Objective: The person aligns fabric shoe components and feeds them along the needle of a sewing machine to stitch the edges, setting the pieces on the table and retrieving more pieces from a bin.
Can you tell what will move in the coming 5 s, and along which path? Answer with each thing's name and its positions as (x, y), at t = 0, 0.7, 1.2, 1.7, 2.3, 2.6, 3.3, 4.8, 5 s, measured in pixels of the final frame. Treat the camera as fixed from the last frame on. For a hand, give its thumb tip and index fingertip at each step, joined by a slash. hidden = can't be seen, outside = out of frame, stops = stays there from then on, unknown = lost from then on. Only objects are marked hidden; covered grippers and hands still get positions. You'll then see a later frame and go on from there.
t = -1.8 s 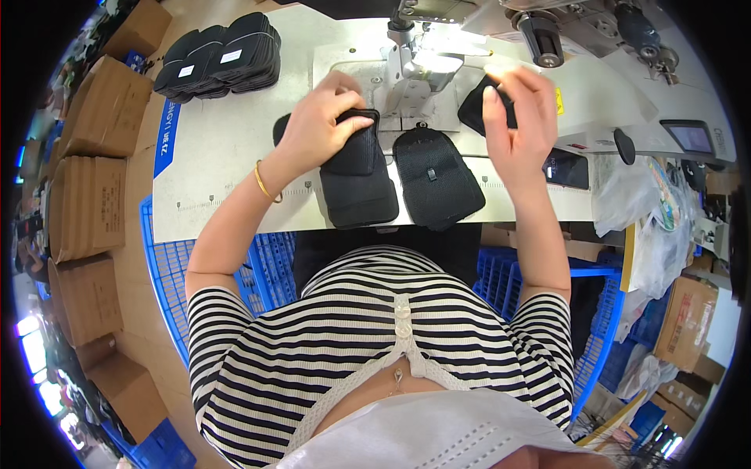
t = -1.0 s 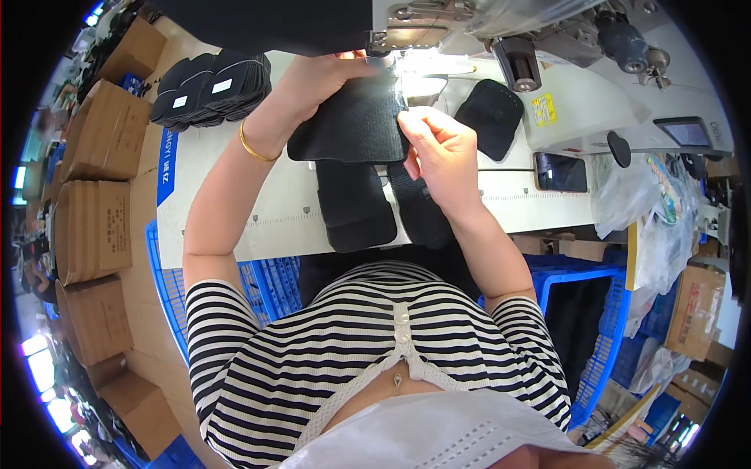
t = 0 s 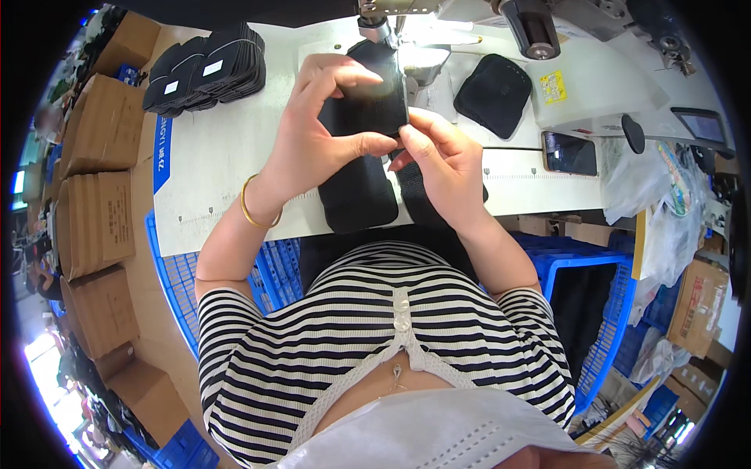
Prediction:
black layered shoe piece: (366, 94) (353, 93) (346, 95) (351, 81) (362, 80) (349, 83) (342, 77) (321, 55) (318, 34)
left hand: (384, 141)/(376, 79) (365, 142)/(381, 120) (372, 148)/(392, 135) (374, 130)/(382, 105) (379, 126)/(386, 100) (374, 137)/(393, 114) (369, 120)/(389, 107) (369, 78)/(383, 55) (347, 66)/(359, 43)
right hand: (406, 133)/(391, 114) (408, 137)/(393, 138) (406, 131)/(391, 146) (409, 124)/(392, 130) (415, 123)/(397, 132) (414, 121)/(396, 135) (411, 113)/(396, 128) (393, 120)/(377, 132) (394, 127)/(378, 138)

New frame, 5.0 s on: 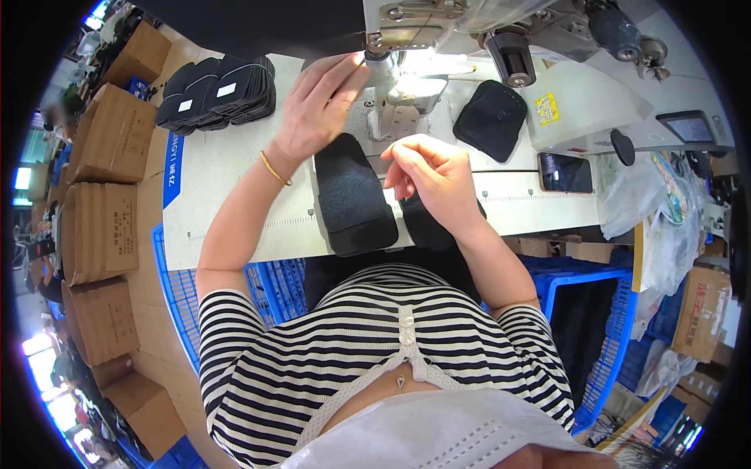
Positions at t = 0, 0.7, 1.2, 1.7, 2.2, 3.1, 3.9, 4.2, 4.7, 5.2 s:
black layered shoe piece: (329, 61) (351, 100) (359, 103) (359, 88) (360, 88) hidden hidden hidden hidden hidden
smooth black shoe lining piece: (352, 190) (352, 190) (352, 190) (352, 190) (352, 190) (352, 190) (369, 162) (351, 154) (357, 114) (365, 93)
black mesh shoe piece: (425, 220) (425, 220) (425, 220) (425, 220) (425, 220) (425, 193) (414, 177) (401, 152) hidden hidden
left hand: (354, 92)/(366, 72) (356, 125)/(382, 100) (379, 157)/(395, 128) (371, 119)/(393, 102) (367, 129)/(390, 105) (336, 92)/(302, 81) (363, 149)/(359, 131) (343, 138)/(332, 122) (354, 83)/(346, 67) (357, 59)/(352, 48)
right hand: (397, 150)/(383, 161) (375, 136)/(364, 144) (401, 132)/(385, 132) (403, 119)/(390, 122) (399, 119)/(384, 118) (427, 199)/(451, 165) (418, 164)/(413, 147) (419, 190)/(418, 180) (410, 147)/(398, 155) (402, 123)/(392, 133)

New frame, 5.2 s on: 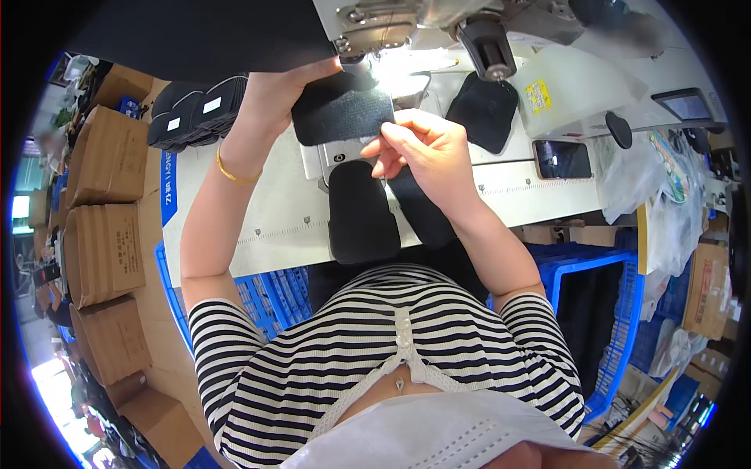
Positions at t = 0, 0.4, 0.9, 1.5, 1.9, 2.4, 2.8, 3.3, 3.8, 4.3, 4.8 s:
smooth black shoe lining piece: (343, 100) (352, 108) (344, 95) (332, 82) (319, 76) (344, 89) (324, 108) (335, 125) (342, 116) (320, 94) (300, 90)
left hand: (336, 64)/(329, 52) (365, 140)/(356, 96) (345, 147)/(365, 121) (345, 132)/(361, 105) (351, 117)/(362, 93) (331, 89)/(341, 68) (347, 141)/(370, 114) (352, 176)/(372, 160) (362, 162)/(383, 150) (355, 128)/(372, 112) (354, 102)/(366, 84)
right hand: (387, 124)/(377, 136) (387, 137)/(375, 133) (379, 158)/(358, 125) (365, 148)/(353, 103) (356, 144)/(353, 89) (367, 138)/(360, 100) (369, 148)/(356, 125) (387, 165)/(373, 172) (397, 158)/(386, 167) (393, 114)/(379, 124) (398, 121)/(382, 124)

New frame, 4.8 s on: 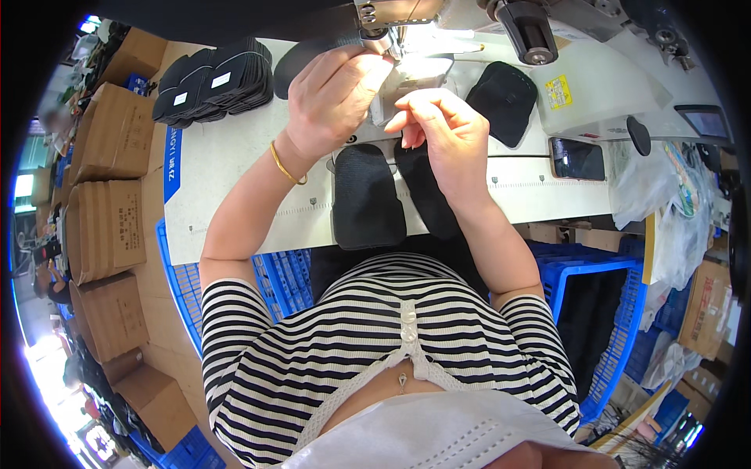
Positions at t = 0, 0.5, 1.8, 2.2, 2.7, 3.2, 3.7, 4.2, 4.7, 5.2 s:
smooth black shoe lining piece: (315, 64) (336, 70) (355, 74) (356, 68) (363, 83) hidden hidden hidden hidden hidden
smooth black shoe lining piece: (367, 195) (367, 195) (367, 195) (367, 195) (367, 195) (376, 199) (358, 179) (357, 155) (351, 112) (365, 72)
black mesh shoe piece: (427, 190) (427, 190) (427, 190) (427, 190) (427, 190) (441, 176) (473, 122) (409, 144) hidden hidden
left hand: (372, 80)/(385, 62) (375, 90)/(386, 64) (376, 107)/(389, 84) (372, 101)/(391, 77) (310, 50)/(306, 39) (367, 144)/(328, 117) (360, 153)/(357, 127) (343, 126)/(330, 108) (346, 81)/(338, 65) (354, 29)/(350, 30)
right hand: (417, 103)/(399, 105) (401, 112)/(388, 117) (401, 107)/(388, 104) (397, 102)/(386, 101) (427, 150)/(438, 127) (443, 177)/(464, 152) (489, 154)/(490, 139) (429, 180)/(430, 173) (416, 150)/(403, 146) (419, 102)/(400, 117)

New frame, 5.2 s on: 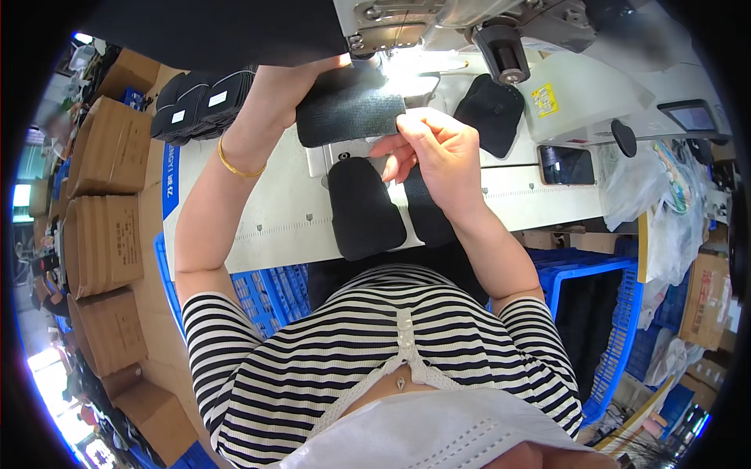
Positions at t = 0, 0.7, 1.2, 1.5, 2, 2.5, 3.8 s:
smooth black shoe lining piece: (349, 100) (366, 108) (356, 97) (356, 88) (348, 77) (342, 76) (346, 125)
left hand: (341, 49)/(338, 50) (371, 133)/(367, 97) (354, 143)/(373, 117) (352, 134)/(368, 108) (356, 111)/(368, 85) (357, 103)/(369, 87) (358, 176)/(382, 156)
right hand: (404, 119)/(386, 135) (398, 127)/(380, 124) (376, 157)/(359, 118) (366, 148)/(352, 104) (355, 140)/(350, 83) (362, 137)/(356, 88) (397, 163)/(381, 173)

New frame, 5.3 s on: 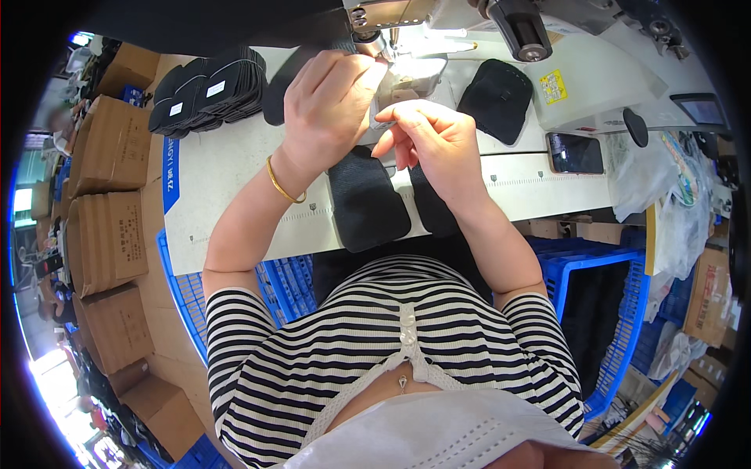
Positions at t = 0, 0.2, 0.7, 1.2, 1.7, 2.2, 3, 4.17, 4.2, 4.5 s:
smooth black shoe lining piece: (299, 76) (312, 57) (334, 79) (348, 95) (343, 69) (356, 96) (354, 89) hidden hidden hidden
smooth black shoe lining piece: (367, 199) (367, 199) (367, 199) (367, 199) (367, 199) (367, 199) (367, 199) (360, 160) (378, 164) (380, 175)
black mesh shoe piece: (431, 204) (431, 204) (431, 204) (431, 204) (431, 204) (431, 204) (431, 204) (449, 118) (446, 116) (431, 145)
left hand: (363, 88)/(377, 67) (354, 85)/(367, 64) (336, 107)/(370, 80) (370, 149)/(389, 116) (364, 104)/(384, 79) (351, 121)/(358, 85) (307, 61)/(311, 49) (359, 150)/(360, 133) (374, 155)/(375, 136) (390, 169)/(389, 153)
right hand: (401, 111)/(379, 122) (400, 116)/(382, 128) (355, 113)/(344, 123) (393, 127)/(378, 127) (389, 109)/(371, 113) (391, 107)/(368, 104) (415, 138)/(401, 128) (463, 148)/(459, 137) (439, 150)/(428, 144) (430, 182)/(418, 185)

